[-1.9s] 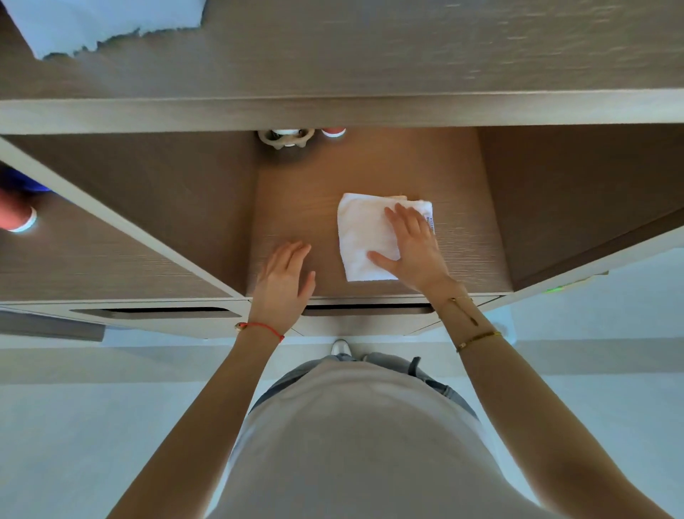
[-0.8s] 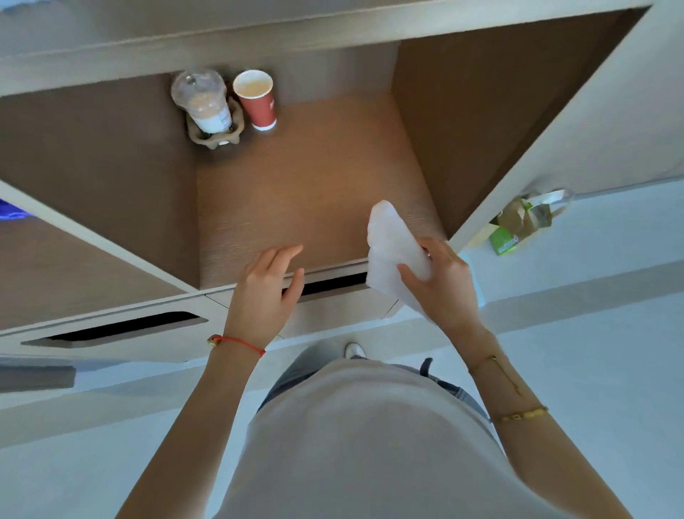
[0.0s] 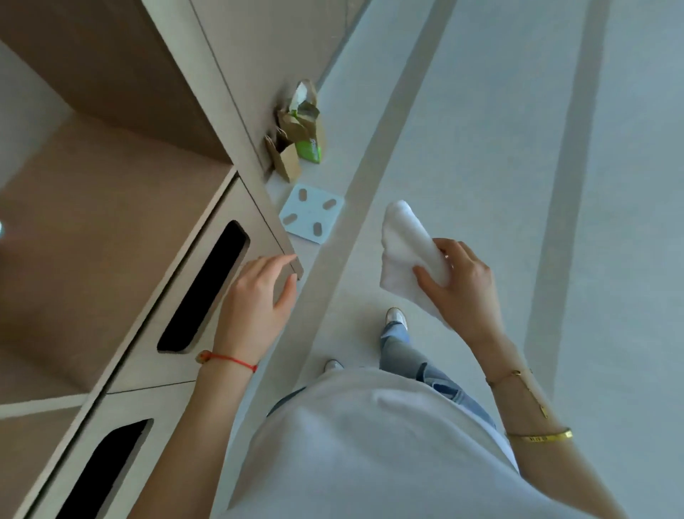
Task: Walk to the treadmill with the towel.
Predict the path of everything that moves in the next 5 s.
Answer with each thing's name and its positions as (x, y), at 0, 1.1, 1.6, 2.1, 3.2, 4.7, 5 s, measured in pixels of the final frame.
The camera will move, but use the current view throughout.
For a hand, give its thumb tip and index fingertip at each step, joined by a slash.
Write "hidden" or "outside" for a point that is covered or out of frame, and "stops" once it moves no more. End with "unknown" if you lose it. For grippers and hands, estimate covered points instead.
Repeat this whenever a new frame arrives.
white towel: (410, 258) outside outside outside outside outside outside
left hand: (290, 277)/(292, 257) outside outside outside outside outside outside
right hand: (419, 270)/(430, 251) outside outside outside outside outside outside

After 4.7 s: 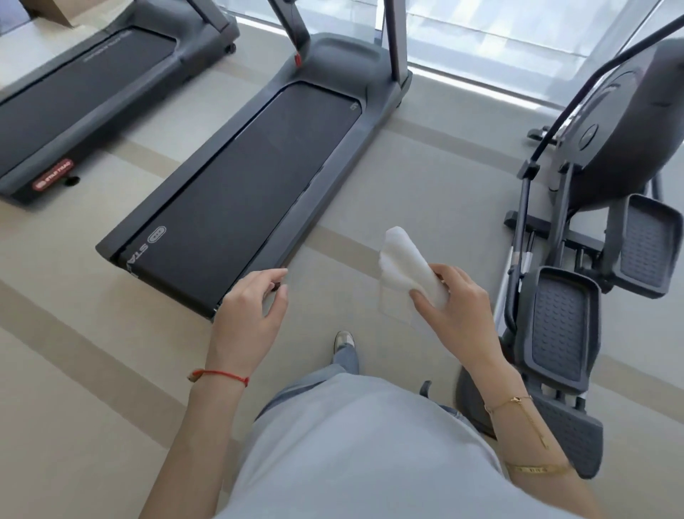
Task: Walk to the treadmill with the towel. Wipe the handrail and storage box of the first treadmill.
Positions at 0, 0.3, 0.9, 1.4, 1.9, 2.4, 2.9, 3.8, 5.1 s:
white towel: (408, 274) (402, 168) (395, 47) outside outside outside outside outside outside
left hand: (280, 287)/(285, 273) (292, 173)/(296, 165) (323, 53)/(324, 49) outside outside outside outside outside outside
right hand: (415, 293)/(424, 274) (408, 178)/(416, 164) (402, 54)/(403, 45) outside outside outside outside outside outside

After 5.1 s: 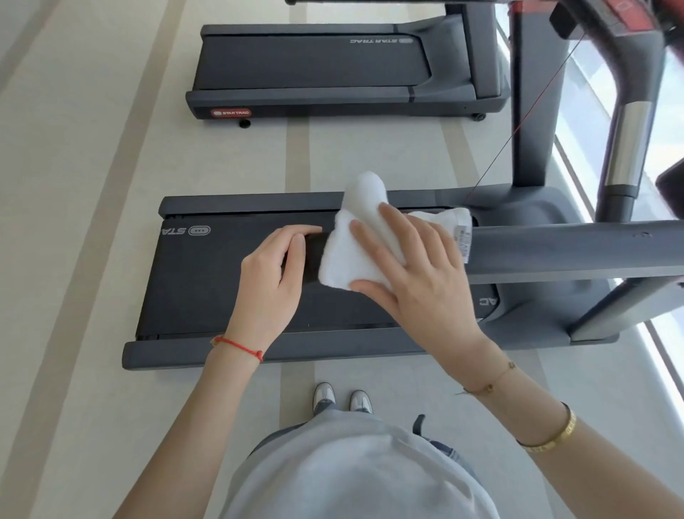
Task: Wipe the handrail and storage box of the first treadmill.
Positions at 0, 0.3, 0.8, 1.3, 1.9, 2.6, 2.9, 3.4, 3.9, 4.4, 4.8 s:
white towel: (371, 238) (377, 239) (348, 238) (369, 244) (400, 248) (384, 247) (412, 243) (396, 247) (397, 241) (502, 246) (606, 240)
left hand: (293, 237)/(316, 231) (293, 237)/(316, 231) (293, 238)/(314, 237) (294, 237)/(318, 233) (293, 236)/(316, 232) (294, 236)/(317, 232) (293, 236)/(314, 231) (294, 236)/(317, 234) (296, 236)/(318, 232) (392, 227)/(396, 228) (504, 219)/(499, 226)
right hand: (356, 270)/(367, 219) (355, 240)/(374, 217) (346, 230)/(356, 225) (360, 269)/(363, 225) (378, 251)/(383, 218) (358, 248)/(366, 219) (372, 271)/(378, 224) (363, 226)/(389, 228) (387, 217)/(406, 245) (492, 222)/(486, 219) (606, 214)/(585, 217)

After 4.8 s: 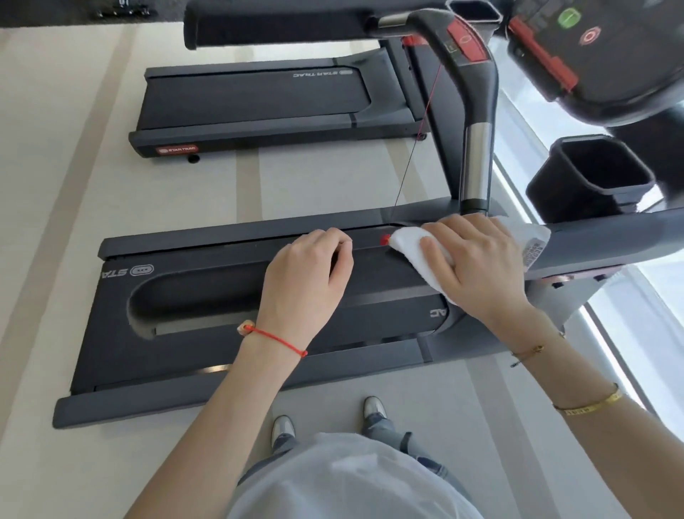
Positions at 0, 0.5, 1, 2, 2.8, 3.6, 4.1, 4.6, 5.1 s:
white towel: (447, 251) (457, 253) (420, 262) (390, 258) (212, 282) (248, 280) (257, 279) (255, 275) (281, 274)
left hand: (342, 241)/(346, 247) (355, 233)/(353, 256) (311, 238)/(308, 259) (304, 237)/(305, 264) (133, 277)/(154, 276) (128, 283)/(155, 273) stops
right hand: (437, 228)/(431, 231) (440, 243)/(432, 232) (379, 233)/(389, 259) (364, 269)/(366, 238) (174, 268)/(212, 260) (216, 246)/(252, 268) (231, 243)/(260, 263) (216, 273)/(227, 249) (246, 268)/(252, 245)

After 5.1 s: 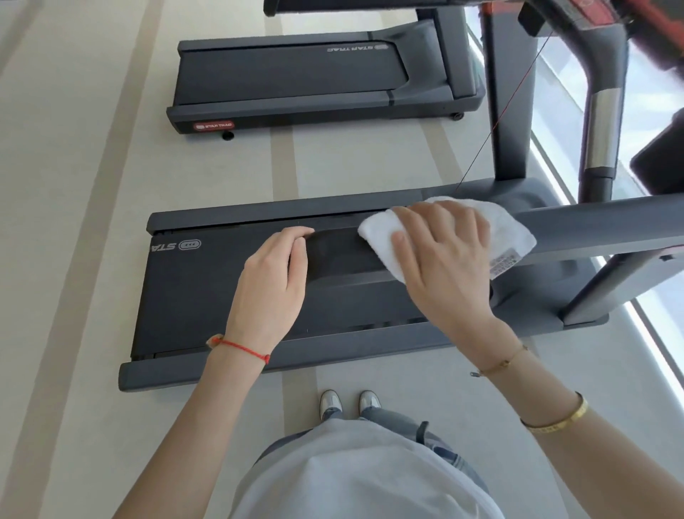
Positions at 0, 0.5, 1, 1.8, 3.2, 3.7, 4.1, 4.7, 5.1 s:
white towel: (440, 235) (485, 234) (660, 212) outside outside outside outside outside outside
left hand: (296, 241)/(311, 231) (385, 229)/(386, 225) (546, 209)/(536, 212) (637, 190)/(607, 210) (628, 196)/(613, 206) outside outside outside/(683, 123) outside/(679, 122)
right hand: (409, 228)/(404, 209) (449, 240)/(450, 207) (638, 213)/(627, 191) outside outside outside outside outside outside

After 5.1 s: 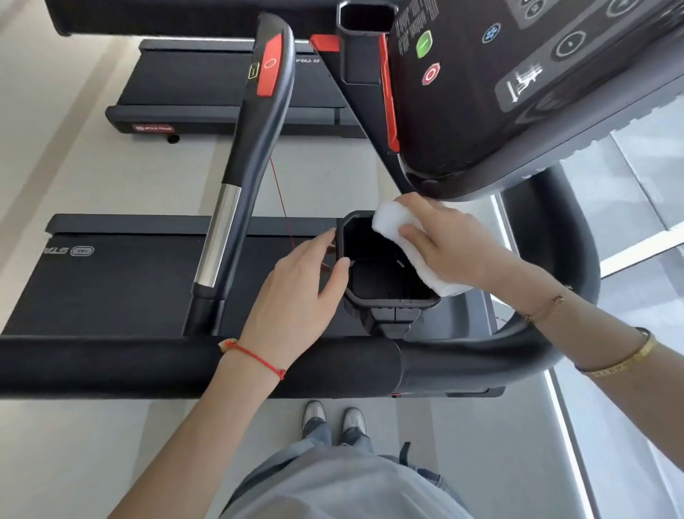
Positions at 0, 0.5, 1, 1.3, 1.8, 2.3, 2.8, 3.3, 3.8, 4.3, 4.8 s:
white towel: (413, 246) (404, 241) (391, 239) (417, 255) (372, 243) (432, 267) (431, 260) (451, 277) (427, 296) (429, 295) (421, 253)
left hand: (344, 257)/(341, 224) (346, 257)/(343, 223) (346, 256)/(340, 219) (349, 252)/(342, 207) (350, 255)/(341, 225) (349, 255)/(349, 220) stops
right hand: (407, 223)/(401, 200) (401, 223)/(386, 196) (383, 218)/(371, 197) (417, 242)/(411, 199) (371, 223)/(353, 205) (415, 238)/(429, 219) (411, 228)/(421, 222) (457, 277)/(439, 227) (408, 327)/(401, 294) (409, 330)/(403, 278) (420, 251)/(430, 218)

